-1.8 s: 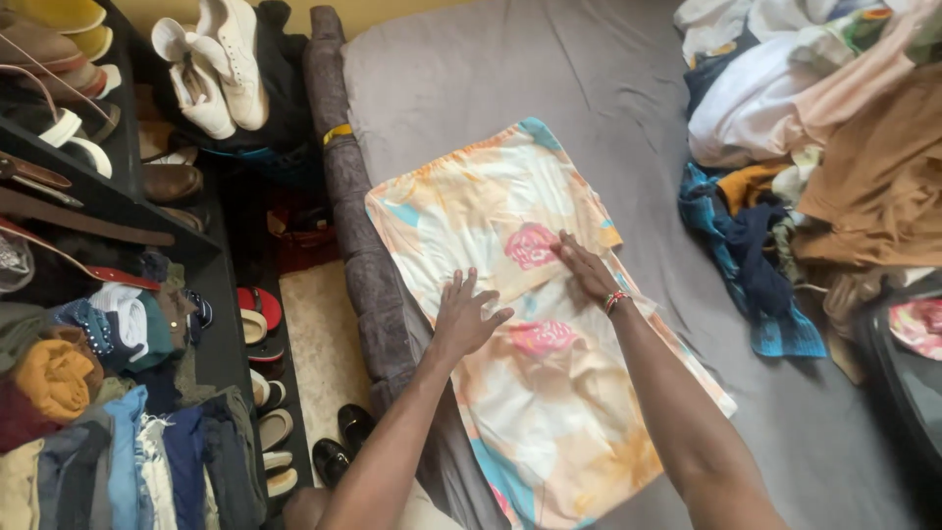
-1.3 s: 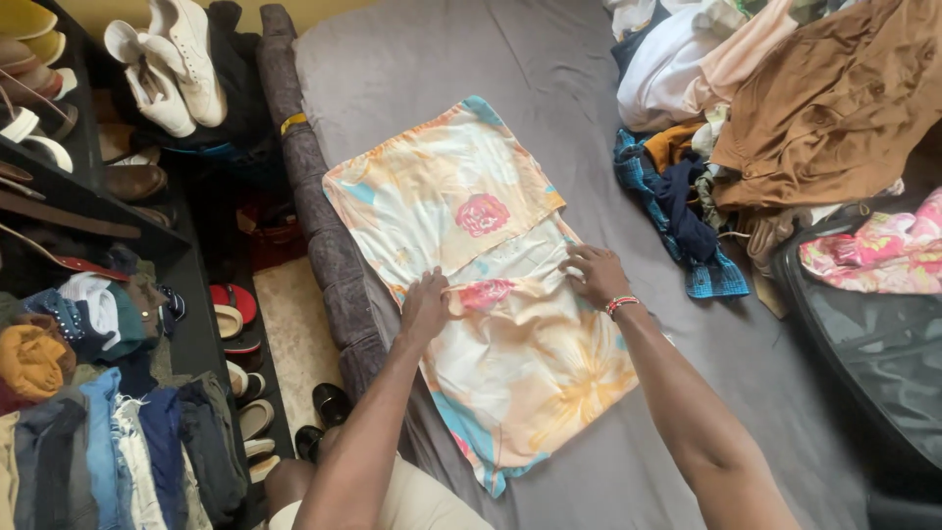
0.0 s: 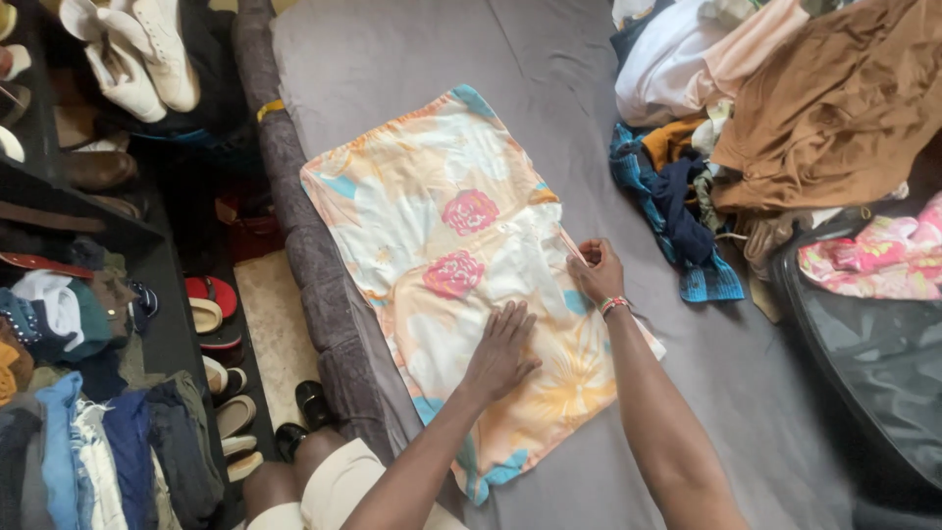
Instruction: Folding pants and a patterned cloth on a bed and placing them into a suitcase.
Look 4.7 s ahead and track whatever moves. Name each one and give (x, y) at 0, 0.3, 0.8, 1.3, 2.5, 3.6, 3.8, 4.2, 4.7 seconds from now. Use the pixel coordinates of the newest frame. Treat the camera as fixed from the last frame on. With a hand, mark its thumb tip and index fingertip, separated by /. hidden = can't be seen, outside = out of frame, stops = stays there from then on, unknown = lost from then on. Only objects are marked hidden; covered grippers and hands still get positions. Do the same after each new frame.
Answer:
left hand: (541, 363)/(532, 314) (547, 378)/(541, 315) (549, 384)/(543, 318) (540, 399)/(534, 353) (449, 429)/(431, 411) (470, 463)/(439, 437) (468, 470)/(444, 440) (456, 438)/(447, 442) (464, 440)/(446, 446)
right hand: (569, 256)/(580, 249) (579, 256)/(586, 255) (577, 256)/(591, 249) (604, 297)/(626, 284) (520, 408)/(528, 403) (473, 438)/(477, 411) (474, 435)/(476, 408) (478, 448)/(485, 435) (468, 470)/(474, 465)

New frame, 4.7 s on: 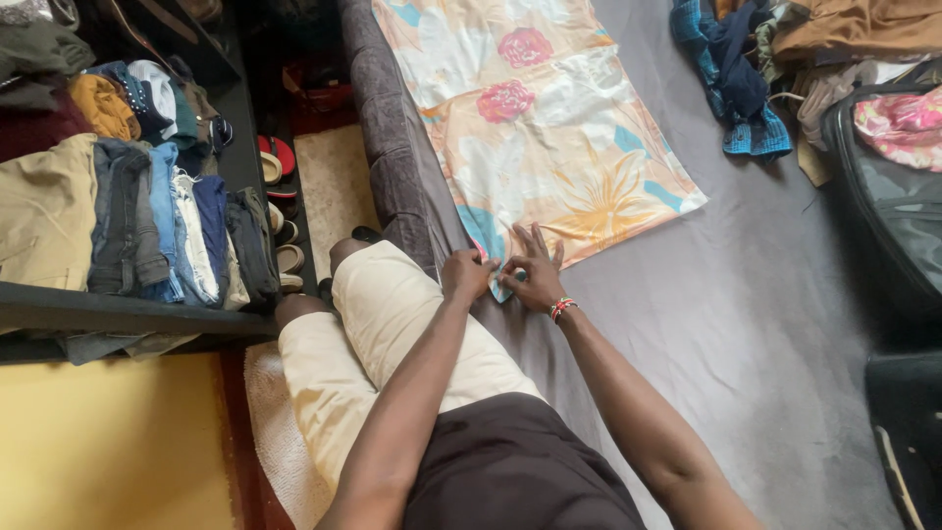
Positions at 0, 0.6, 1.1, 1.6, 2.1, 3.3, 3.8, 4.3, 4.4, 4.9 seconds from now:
pastel floral patterned cloth: (527, 115) (529, 113) (531, 114) (535, 135) (533, 132) (548, 122) stops
left hand: (499, 260)/(482, 268) (491, 250)/(480, 247) (485, 242)/(474, 251) (437, 197)/(437, 196) (393, 92)/(392, 94) outside/(474, 2) (510, 17)/outside (508, 92)/(486, 69) (510, 112)/(480, 83) (522, 215)/(496, 209)
right hand: (501, 283)/(506, 281) (514, 283)/(517, 275) (496, 282)/(508, 274) (460, 195)/(456, 164) (405, 101)/(406, 70) (509, 68)/(508, 72) (516, 71)/(517, 78) (549, 82)/(533, 88) (560, 103)/(542, 109) (574, 197)/(549, 196)

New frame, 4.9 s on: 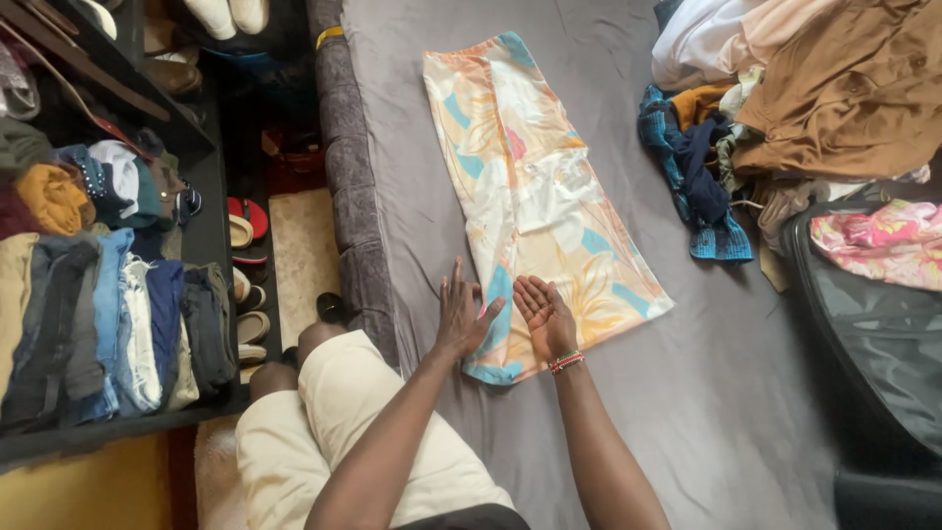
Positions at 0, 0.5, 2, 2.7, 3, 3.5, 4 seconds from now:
pastel floral patterned cloth: (530, 203) (539, 195) (526, 185) (528, 186) stops
left hand: (503, 302)/(478, 289) (507, 326)/(495, 317) (518, 354)/(519, 319) (545, 367)/(529, 343) (541, 373)/(530, 346) (535, 362)/(527, 360) (541, 379)/(531, 363)
right hand: (556, 284)/(532, 278) (559, 293)/(537, 290) (560, 304)/(560, 293) (564, 295)/(561, 294) (574, 300)/(572, 301) (594, 331)/(592, 346) (584, 339)/(584, 346)

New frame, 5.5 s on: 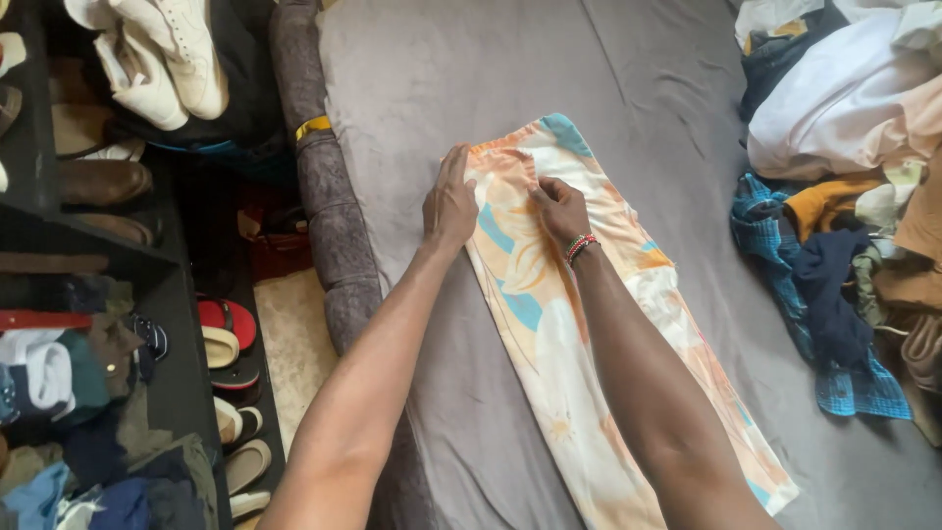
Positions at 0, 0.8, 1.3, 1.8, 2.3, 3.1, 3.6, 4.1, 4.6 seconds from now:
pastel floral patterned cloth: (596, 331) (595, 318) (577, 321) (542, 332) (555, 371) outside outside outside outside
left hand: (475, 182)/(464, 144) (550, 244)/(526, 181) (553, 251)/(525, 188) (529, 268)/(504, 221) (519, 329)/(501, 290) outside outside outside outside
right hand: (531, 186)/(529, 181) (540, 173)/(536, 170) (559, 165)/(565, 169) (481, 205)/(483, 197) (508, 253)/(502, 225) outside outside outside outside

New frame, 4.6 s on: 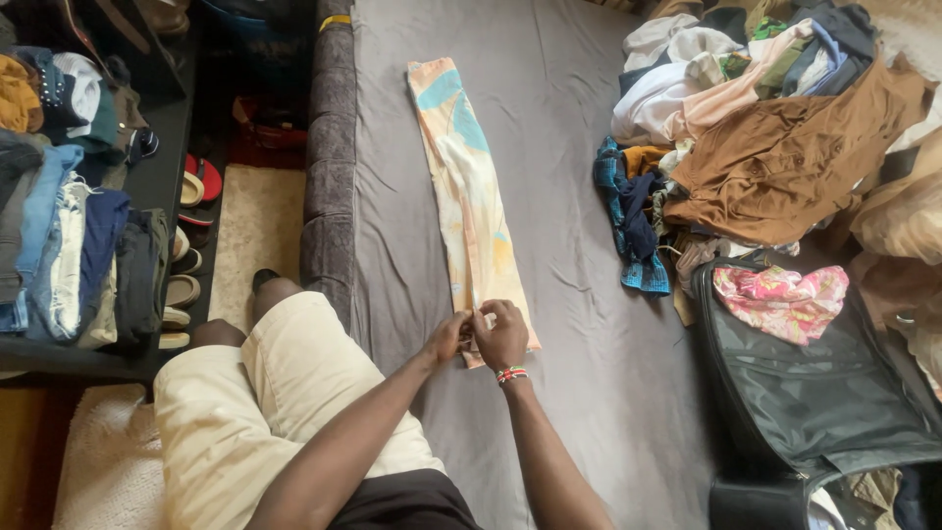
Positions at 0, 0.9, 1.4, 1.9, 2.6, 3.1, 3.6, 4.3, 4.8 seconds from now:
pastel floral patterned cloth: (471, 211) (485, 208) (491, 217) (497, 220) (497, 238) (481, 243) stops
left hand: (469, 310)/(485, 323) (483, 331)/(461, 321) (479, 335)/(468, 335) (490, 342)/(466, 337) (461, 366)/(453, 366) (443, 330)/(411, 322) (444, 300)/(439, 285) (458, 252)/(449, 252) (457, 270)/(443, 255)
right hand: (482, 311)/(488, 312) (532, 326)/(529, 333) (528, 336)/(522, 339) (522, 338)/(521, 345) (500, 363)/(503, 370) (516, 335)/(524, 342) (474, 279)/(485, 254) (456, 310)/(477, 263) (456, 311)/(465, 268)

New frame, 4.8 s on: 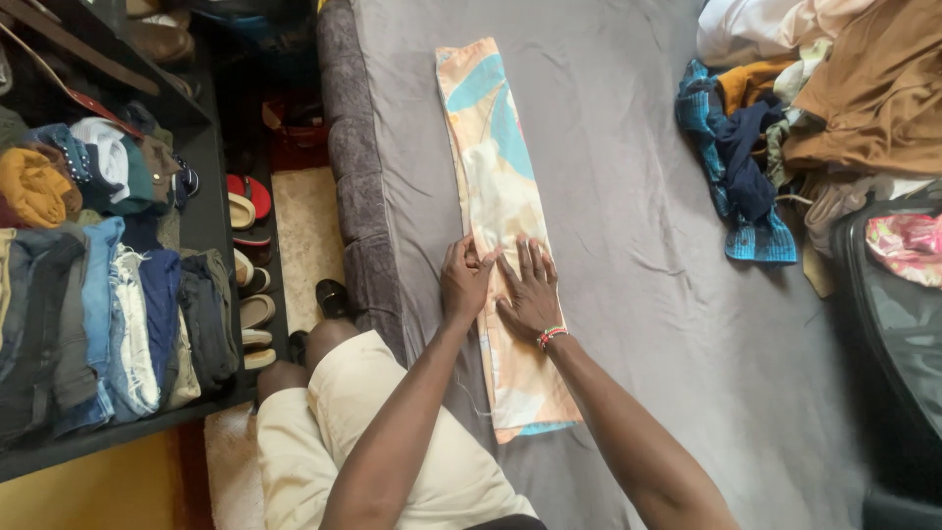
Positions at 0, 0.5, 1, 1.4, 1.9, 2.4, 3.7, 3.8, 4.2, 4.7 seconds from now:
left hand: (492, 254)/(473, 239) (488, 284)/(472, 261) (487, 286)/(475, 258) (487, 280)/(475, 257) (481, 249)/(470, 242) (475, 193)/(468, 190) (460, 183)/(451, 173) (463, 198)/(451, 181) (474, 257)/(456, 215) (494, 297)/(484, 262)
right hand: (498, 300)/(500, 250) (500, 298)/(503, 255) (493, 317)/(501, 274) (492, 275)/(508, 229) (492, 193)/(495, 142) (478, 193)/(485, 152) (464, 212)/(479, 165) (462, 219)/(482, 167) (466, 259)/(492, 207) (470, 320)/(507, 258)

